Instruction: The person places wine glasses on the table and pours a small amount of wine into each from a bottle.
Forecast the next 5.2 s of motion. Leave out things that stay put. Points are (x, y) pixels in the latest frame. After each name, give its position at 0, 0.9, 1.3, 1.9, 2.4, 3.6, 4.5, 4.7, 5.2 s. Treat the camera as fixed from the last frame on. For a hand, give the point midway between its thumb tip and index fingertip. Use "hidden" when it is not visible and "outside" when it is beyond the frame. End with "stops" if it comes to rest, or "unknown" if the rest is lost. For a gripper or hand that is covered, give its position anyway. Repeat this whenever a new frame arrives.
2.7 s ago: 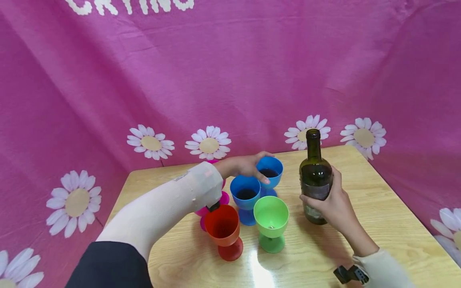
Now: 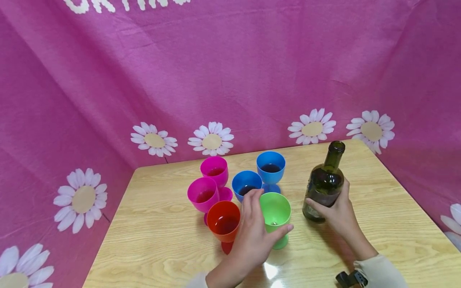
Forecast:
dark green wine bottle: (324, 184) (324, 184) (325, 185) (325, 180) (322, 184) (343, 196) (345, 194) stops
right hand: (320, 183) (320, 182) (321, 182) (323, 181) (324, 185) (340, 195) (340, 192) stops

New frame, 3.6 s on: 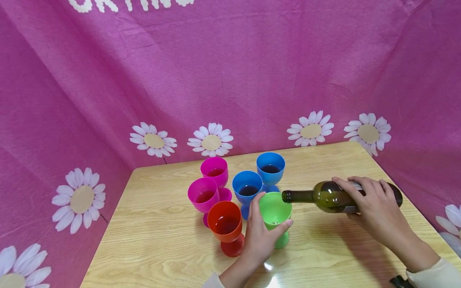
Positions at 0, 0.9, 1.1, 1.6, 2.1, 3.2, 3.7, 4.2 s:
dark green wine bottle: (342, 197) (344, 194) (345, 193) (345, 191) (345, 189) (345, 186) stops
right hand: (339, 195) (339, 192) (340, 191) (340, 190) (339, 189) (339, 182) stops

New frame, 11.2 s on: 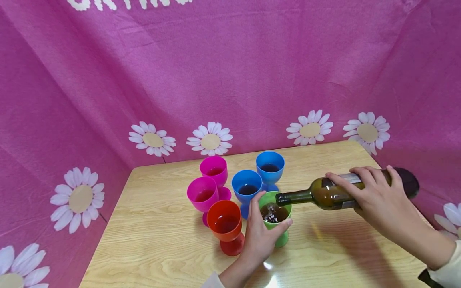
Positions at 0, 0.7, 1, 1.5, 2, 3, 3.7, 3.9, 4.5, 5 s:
dark green wine bottle: (344, 191) (340, 204) (332, 202) (317, 188) (312, 181) (311, 179) (316, 181) stops
right hand: (338, 188) (336, 202) (330, 202) (317, 189) (311, 182) (308, 177) (314, 179) stops

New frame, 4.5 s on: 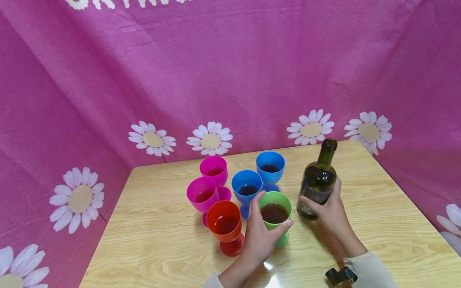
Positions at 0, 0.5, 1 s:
right hand: (314, 181) (315, 181) (329, 183)

